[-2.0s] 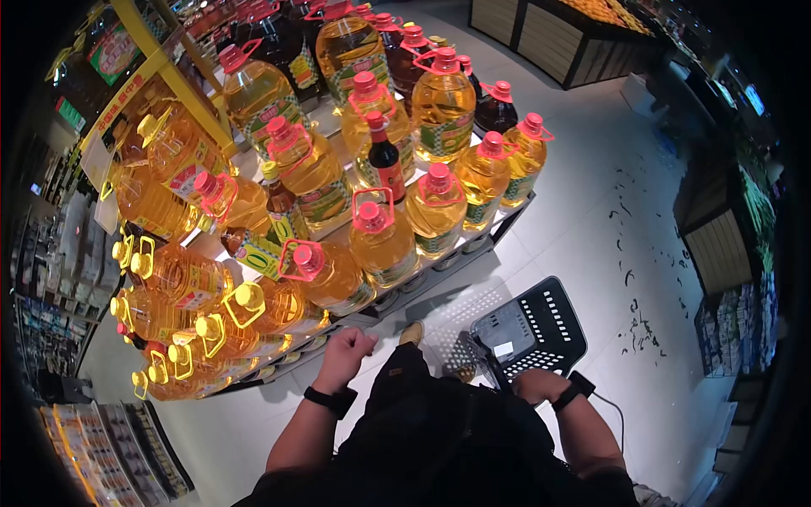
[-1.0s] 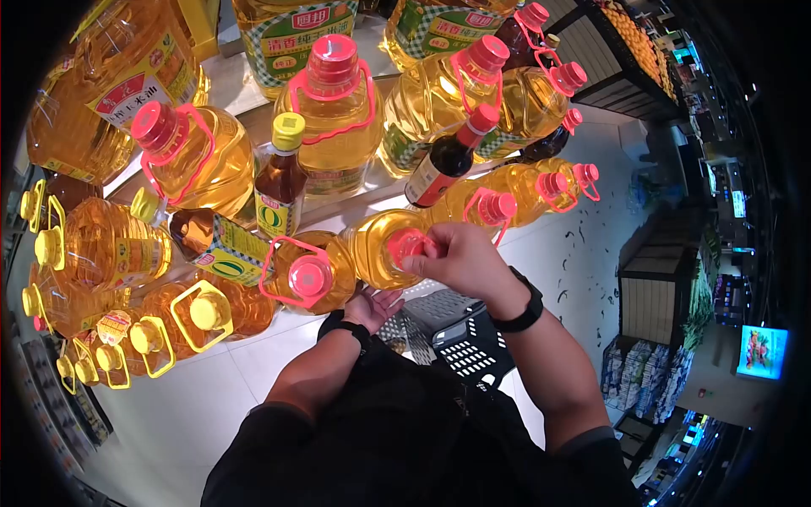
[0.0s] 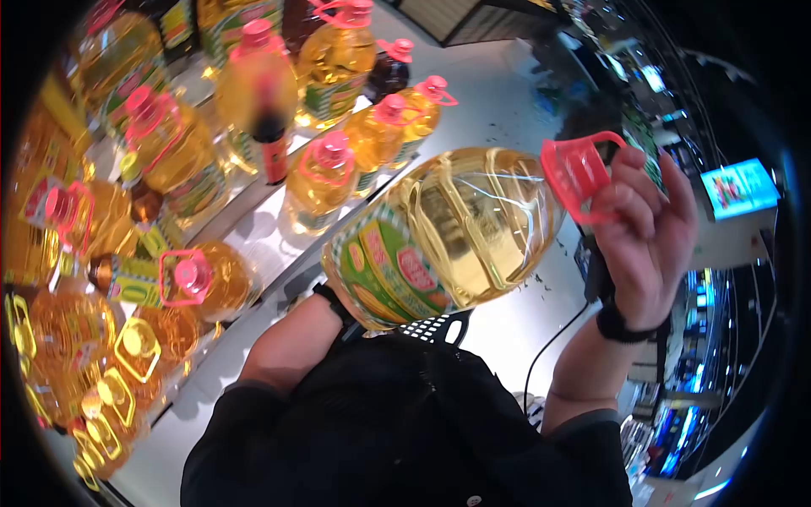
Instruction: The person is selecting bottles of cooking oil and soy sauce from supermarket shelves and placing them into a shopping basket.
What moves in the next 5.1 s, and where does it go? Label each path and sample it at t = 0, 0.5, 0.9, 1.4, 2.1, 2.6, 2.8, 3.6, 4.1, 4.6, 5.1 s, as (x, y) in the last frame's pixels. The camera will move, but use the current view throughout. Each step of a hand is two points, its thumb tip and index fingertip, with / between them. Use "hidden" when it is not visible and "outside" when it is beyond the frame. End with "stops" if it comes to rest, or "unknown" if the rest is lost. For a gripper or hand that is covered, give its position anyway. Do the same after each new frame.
yellow corn oil bottle with red cap: (450, 234) (519, 279) (551, 289) (506, 284) (436, 287) (423, 287) (416, 291) (455, 303) (502, 322) stops
dark grey wheeled shopping basket: (433, 330) (433, 330) (433, 330) (433, 330) (433, 330) (433, 330) (433, 330) (433, 330) (433, 330) (514, 286) (563, 275)
right hand: (667, 156)/(648, 156) (687, 256)/(676, 258) (679, 308)/(658, 298) (565, 284)/(558, 297) (439, 300)/(437, 301) (416, 306)/(416, 307) (407, 311)/(409, 314) (430, 319)/(427, 319) (455, 360)/(457, 345) (461, 342)/(465, 335) (518, 318)/(522, 316)

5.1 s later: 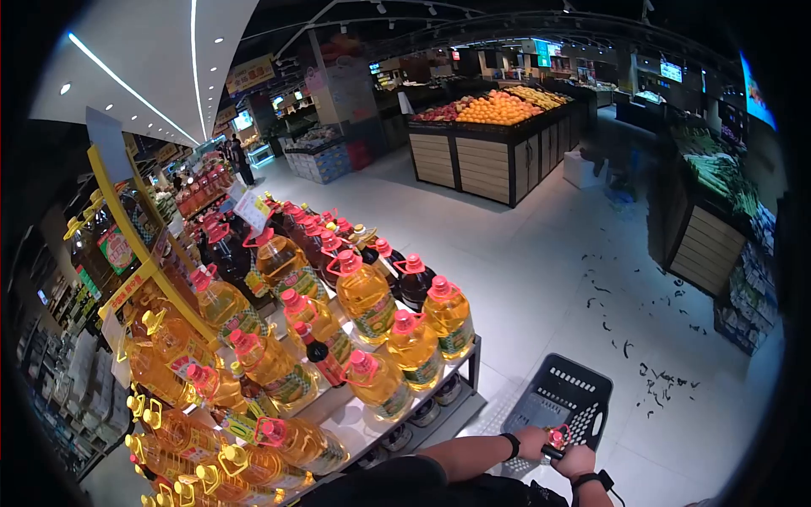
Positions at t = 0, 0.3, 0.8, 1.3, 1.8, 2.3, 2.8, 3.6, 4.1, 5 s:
dark grey wheeled shopping basket: (558, 412) (563, 383) (558, 342) (541, 303) (521, 289) (493, 270) (470, 259) (425, 240) (395, 233) (351, 215)
left hand: (539, 458)/(539, 450) (574, 412)/(567, 411) (589, 351)/(584, 353) (603, 285)/(596, 291) (580, 246)/(574, 251) (535, 228)/(531, 234) (510, 210)/(507, 217) (452, 193)/(449, 196) (403, 185)/(402, 188) (344, 177)/(343, 179)
right hand: (553, 462)/(564, 458) (587, 415)/(594, 412) (600, 350)/(606, 346) (608, 280)/(607, 278) (581, 243)/(580, 241) (538, 224)/(538, 224) (512, 209)/(512, 208) (456, 188)/(455, 187) (409, 181)/(409, 181) (348, 170)/(351, 170)

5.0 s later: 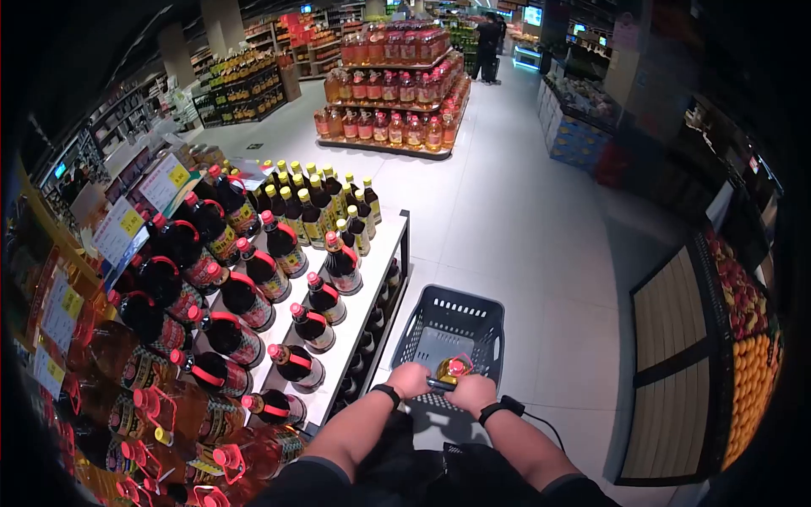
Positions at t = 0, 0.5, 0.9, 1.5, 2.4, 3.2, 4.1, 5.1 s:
dark grey wheeled shopping basket: (450, 342) (467, 229) (473, 191) (444, 153) (407, 123) (342, 114) (303, 107) (252, 114)
left hand: (427, 388)/(426, 382) (457, 269)/(454, 268) (479, 220)/(473, 221) (474, 172)/(470, 175) (430, 123)/(425, 129) (364, 114)/(362, 119) (312, 110)/(310, 112) (268, 111)/(266, 116)
right hand: (449, 395)/(462, 390) (473, 270)/(482, 271) (493, 218)/(498, 219) (481, 170)/(483, 170) (431, 124)/(431, 124) (367, 110)/(368, 110) (314, 104)/(313, 105) (269, 107)/(267, 107)

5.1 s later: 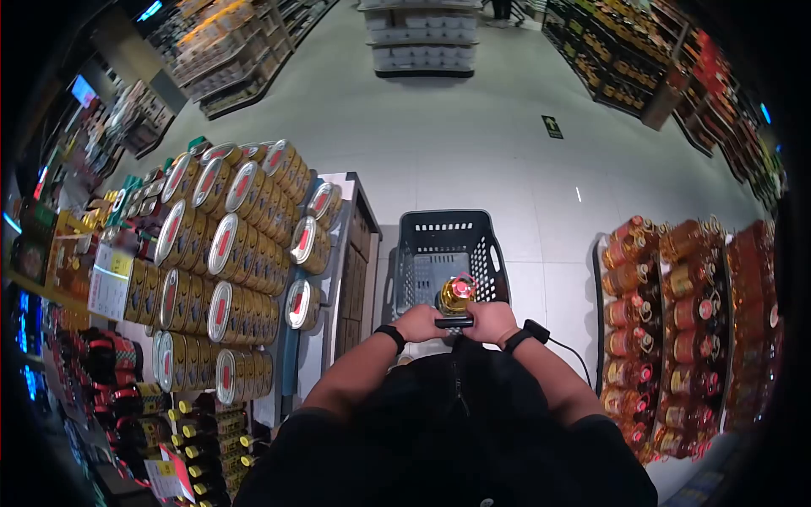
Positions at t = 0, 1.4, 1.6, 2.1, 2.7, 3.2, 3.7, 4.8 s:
dark grey wheeled shopping basket: (449, 266) (416, 272) (411, 275) (405, 283) (399, 250) (430, 239) (463, 248) (511, 211)
left hand: (447, 338)/(440, 330) (377, 365)/(384, 363) (352, 370)/(359, 371) (316, 401)/(321, 406) (323, 413)/(324, 418) (314, 356)/(316, 359) (432, 313)/(442, 295) (491, 233)/(486, 231)
right hand: (467, 332)/(472, 319) (451, 308)/(459, 305) (438, 309)/(448, 306) (425, 309)/(438, 306) (407, 300)/(423, 294) (451, 344)/(462, 340) (487, 366)/(490, 360) (571, 312)/(570, 312)

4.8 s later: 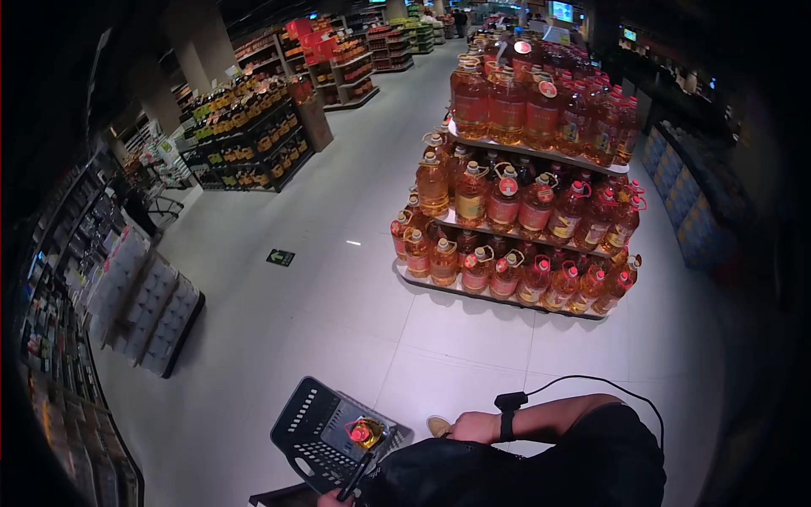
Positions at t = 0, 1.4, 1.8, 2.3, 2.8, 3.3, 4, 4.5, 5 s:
dark grey wheeled shopping basket: (336, 439) (319, 416) (333, 424) (348, 423) (363, 409) (354, 380) (258, 418) (199, 404) (157, 421)
left hand: (352, 486)/(348, 484) (330, 449)/(323, 448) (342, 450)/(336, 452) (347, 464)/(344, 466) (369, 443)/(363, 448) (363, 418)/(355, 423) (300, 460)/(295, 461) (225, 417)/(223, 421) (172, 420)/(166, 425)
right hand: (461, 441)/(460, 436) (481, 402)/(485, 406) (495, 439)/(490, 430) (505, 484)/(504, 479) (512, 466)/(525, 456) (489, 365)/(498, 354) (305, 436)/(301, 432) (218, 404)/(221, 403) (170, 403)/(170, 402)

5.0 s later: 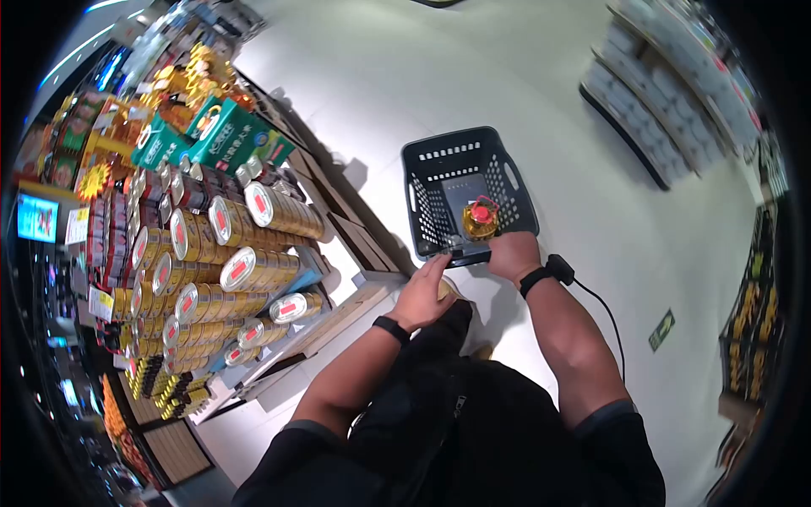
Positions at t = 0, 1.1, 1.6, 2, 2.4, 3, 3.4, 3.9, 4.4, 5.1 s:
dark grey wheeled shopping basket: (468, 196) (360, 39) (299, 32) (277, 23) (262, 14) (237, 23) (236, 16) (234, 14) (228, 31) (211, 34)
left hand: (452, 294)/(447, 261) (379, 151)/(382, 158) (361, 146)/(363, 157) (283, 77)/(285, 79) (302, 58)/(305, 65) (266, 69)/(271, 73) (242, 43)/(245, 44) (246, 33)/(249, 33) (232, 50)/(235, 50) (228, 52)/(231, 52)
right hand: (495, 261)/(497, 256) (399, 33)/(400, 31) (327, 22)/(331, 21) (298, 16)/(301, 14) (277, 9)/(279, 8) (250, 15)/(253, 14) (246, 10)/(249, 11) (240, 11)/(245, 10) (239, 20)/(243, 18) (212, 27)/(214, 28)

